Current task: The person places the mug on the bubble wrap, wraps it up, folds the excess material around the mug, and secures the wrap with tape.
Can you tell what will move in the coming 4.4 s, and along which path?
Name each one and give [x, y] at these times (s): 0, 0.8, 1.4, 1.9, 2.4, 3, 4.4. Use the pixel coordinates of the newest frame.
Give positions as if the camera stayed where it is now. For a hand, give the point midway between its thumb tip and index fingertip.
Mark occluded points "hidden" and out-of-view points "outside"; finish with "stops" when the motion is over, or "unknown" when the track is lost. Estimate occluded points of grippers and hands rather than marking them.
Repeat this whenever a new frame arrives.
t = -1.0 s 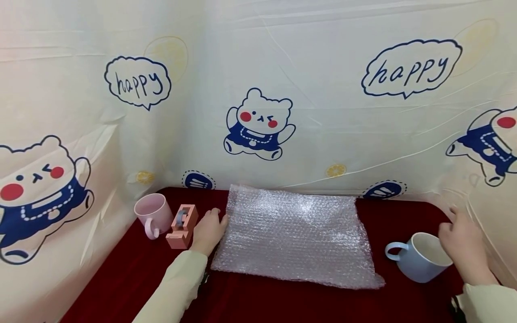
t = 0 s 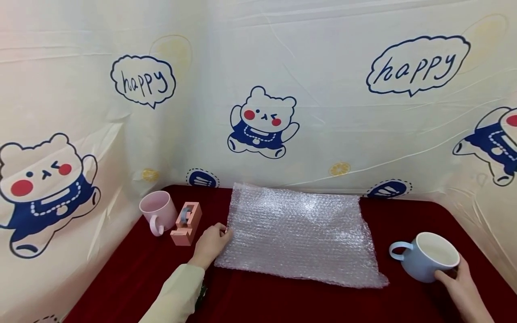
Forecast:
light blue mug: [430, 256] [428, 255] [425, 254] [418, 241] [377, 219] [320, 210] [290, 219]

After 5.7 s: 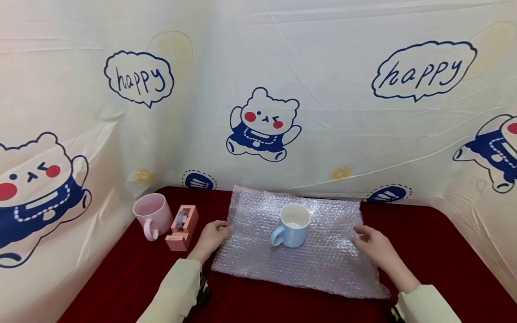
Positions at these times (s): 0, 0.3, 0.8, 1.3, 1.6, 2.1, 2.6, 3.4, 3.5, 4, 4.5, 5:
bubble wrap sheet: [296, 249] [296, 249] [296, 249] [297, 248] [299, 247] [289, 246] [282, 241] [279, 238] [279, 237] [279, 236] [278, 235] [275, 234]
left hand: [221, 226] [222, 225] [222, 227] [222, 227] [223, 225] [224, 226] [223, 225] [222, 226] [223, 226] [225, 226] [230, 219] [233, 212]
right hand: [347, 234] [366, 252] [361, 270] [356, 261] [355, 246] [336, 220] [311, 207] [293, 216] [293, 221] [290, 230] [285, 231] [290, 238]

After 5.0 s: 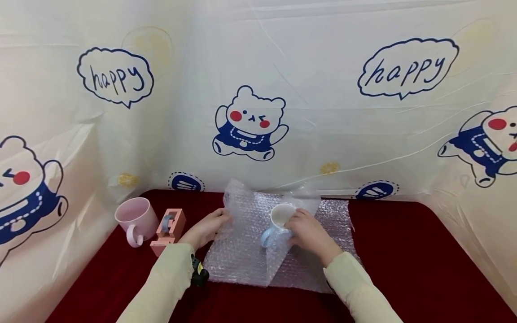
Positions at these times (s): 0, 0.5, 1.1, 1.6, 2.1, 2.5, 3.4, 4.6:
bubble wrap sheet: [262, 239] [262, 237] [263, 235] [262, 234] [268, 236] [275, 238] [278, 238] [279, 235]
left hand: [222, 214] [223, 215] [226, 205] [236, 205] [248, 207] [264, 207] [272, 210] [272, 211]
right hand: [280, 239] [282, 242] [280, 239] [278, 236] [285, 224] stops

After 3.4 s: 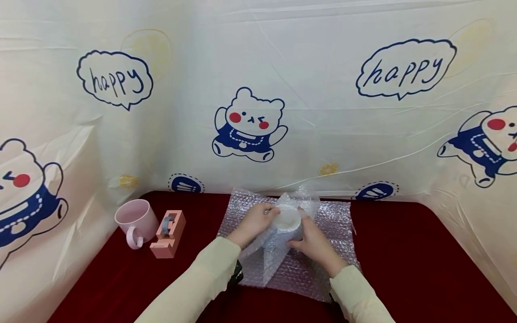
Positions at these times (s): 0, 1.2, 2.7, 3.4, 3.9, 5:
right hand: [285, 226] [284, 225] [284, 225] [284, 225] [302, 214] [297, 208]

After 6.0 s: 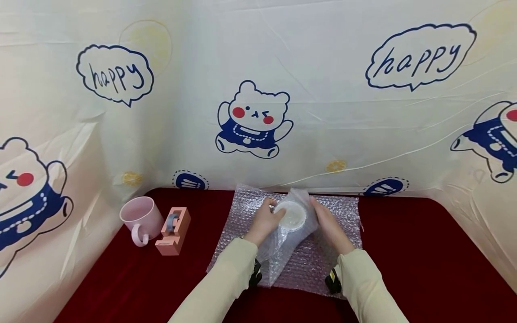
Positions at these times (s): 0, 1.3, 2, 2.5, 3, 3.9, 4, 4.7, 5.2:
left hand: [273, 208] [271, 217] [270, 217] [264, 227] [256, 242] [261, 251] [261, 251] [249, 235] [257, 245]
right hand: [304, 199] [291, 198] [290, 202] stops

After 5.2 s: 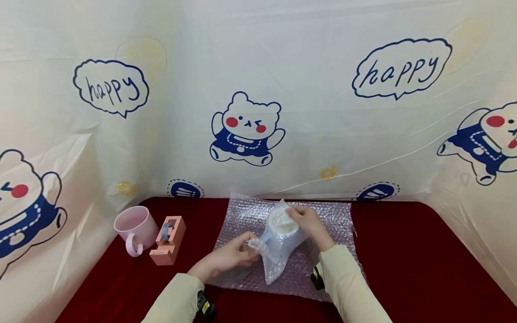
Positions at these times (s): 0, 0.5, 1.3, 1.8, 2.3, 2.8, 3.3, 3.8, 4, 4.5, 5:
left hand: [252, 251] [255, 244] [264, 231] [265, 229] [266, 228] [263, 223] stops
right hand: [282, 209] [281, 211] [281, 210] [281, 207] [279, 208] [280, 208] [279, 207] [278, 208] [278, 207] [271, 214] [270, 214]

